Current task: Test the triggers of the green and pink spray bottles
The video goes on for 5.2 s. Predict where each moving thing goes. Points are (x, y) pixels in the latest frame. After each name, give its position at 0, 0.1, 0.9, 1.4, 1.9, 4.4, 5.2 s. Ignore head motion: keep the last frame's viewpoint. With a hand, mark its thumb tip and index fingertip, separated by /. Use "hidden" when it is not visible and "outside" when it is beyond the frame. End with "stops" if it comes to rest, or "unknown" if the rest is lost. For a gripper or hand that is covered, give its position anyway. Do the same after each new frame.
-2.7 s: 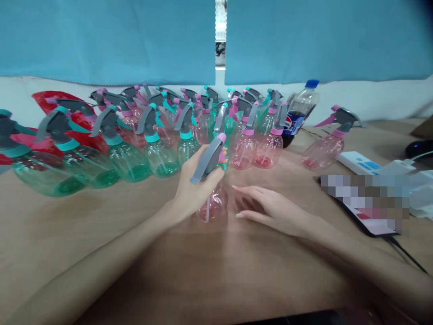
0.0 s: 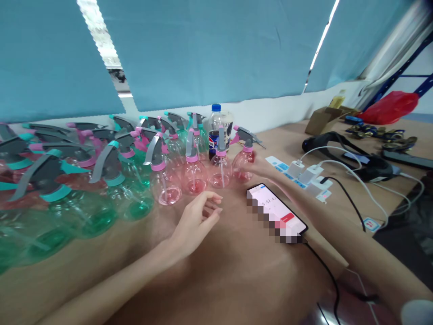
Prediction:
pink spray bottle with gray trigger head: (244, 161) (244, 160) (174, 229) (73, 301) (47, 314) (52, 302) (48, 305)
left hand: (218, 210)/(220, 204) (219, 211)/(221, 206) (162, 232)/(143, 210) (81, 265)/(85, 240) (61, 273)/(81, 249) (60, 278)/(91, 237) unknown
right hand: (235, 168)/(240, 157) (238, 166)/(243, 154) (159, 252)/(169, 226) outside/(87, 291) (126, 313)/(130, 254) (158, 271)/(149, 242) (158, 271)/(151, 242)

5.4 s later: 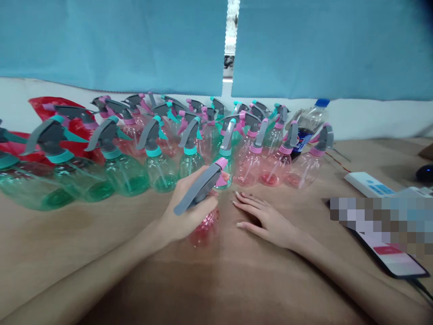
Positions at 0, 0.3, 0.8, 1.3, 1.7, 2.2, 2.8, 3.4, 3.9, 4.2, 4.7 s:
left hand: (212, 196)/(225, 185) (212, 197)/(216, 193) (211, 195)/(216, 195) (212, 198)/(227, 180) (215, 198)/(228, 174) (213, 198)/(229, 175) (213, 197)/(228, 176) (212, 199)/(224, 189) (214, 197)/(219, 193) (213, 198)/(226, 176) (212, 197)/(225, 172)

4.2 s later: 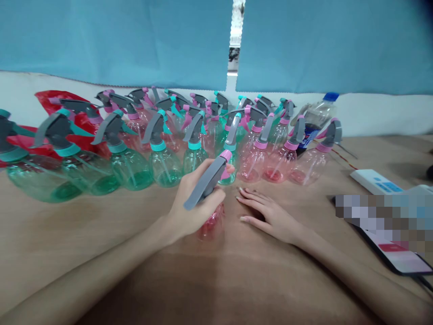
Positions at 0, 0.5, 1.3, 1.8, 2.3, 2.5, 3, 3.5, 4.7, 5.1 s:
left hand: (217, 192)/(231, 170) (217, 191)/(230, 166) (218, 191)/(229, 170) (219, 189)/(226, 176) (218, 189)/(218, 188) (220, 189)/(225, 188) (219, 192)/(232, 174) (221, 191)/(233, 171) (217, 190)/(225, 186) (220, 193)/(227, 192)

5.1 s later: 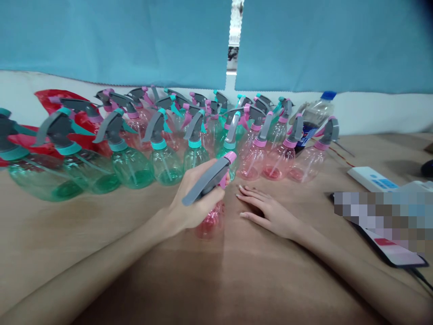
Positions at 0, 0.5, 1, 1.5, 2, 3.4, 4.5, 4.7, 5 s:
pink spray bottle with gray trigger head: (210, 204) (211, 204) (227, 214) (311, 214) (384, 162) (334, 161) stops
green spray bottle with gray trigger head: (35, 167) (35, 167) (35, 167) (35, 167) (35, 167) (35, 167) (35, 167) (37, 180) (37, 180)
left hand: (220, 189)/(227, 188) (220, 189)/(231, 179) (239, 196)/(247, 181) (344, 199)/(331, 176) (336, 217)/(332, 183) (295, 207)/(295, 201) (25, 198)/outside (54, 179)/(19, 174) (52, 175)/(25, 172)
right hand: (243, 217)/(236, 196) (242, 216)/(235, 197) (248, 244)/(241, 204) (288, 236)/(295, 205) (359, 179)/(371, 158) (317, 201)/(322, 174) (71, 234)/(60, 216) (70, 241)/(49, 230) (86, 246)/(63, 239)

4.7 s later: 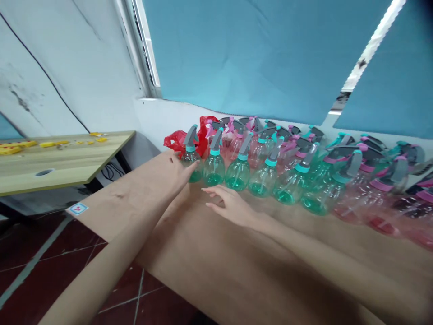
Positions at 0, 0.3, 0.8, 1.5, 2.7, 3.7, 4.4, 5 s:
green spray bottle with gray trigger head: (191, 160) (191, 160) (227, 201) (349, 248) (347, 225) (339, 222) stops
left hand: (198, 162)/(185, 154) (198, 159)/(187, 153) (240, 206)/(221, 191) (387, 232)/(366, 204) (346, 212)/(357, 213) (342, 210)/(356, 195) stops
right hand: (210, 203)/(203, 192) (217, 211)/(208, 200) (232, 236)/(235, 191) (328, 293)/(315, 223) (326, 254)/(314, 224) stops

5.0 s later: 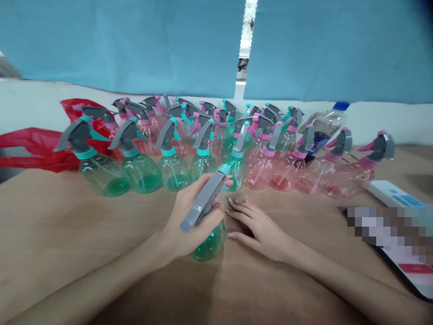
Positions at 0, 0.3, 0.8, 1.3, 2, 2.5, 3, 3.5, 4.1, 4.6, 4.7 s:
left hand: (219, 205)/(231, 184) (213, 203)/(226, 188) (218, 206)/(229, 195) (217, 206)/(232, 186) (218, 208)/(232, 186) (218, 208)/(232, 187) (217, 209)/(233, 188) (217, 209)/(231, 189) (217, 208)/(227, 189) (216, 208)/(226, 195) (217, 207)/(226, 196)

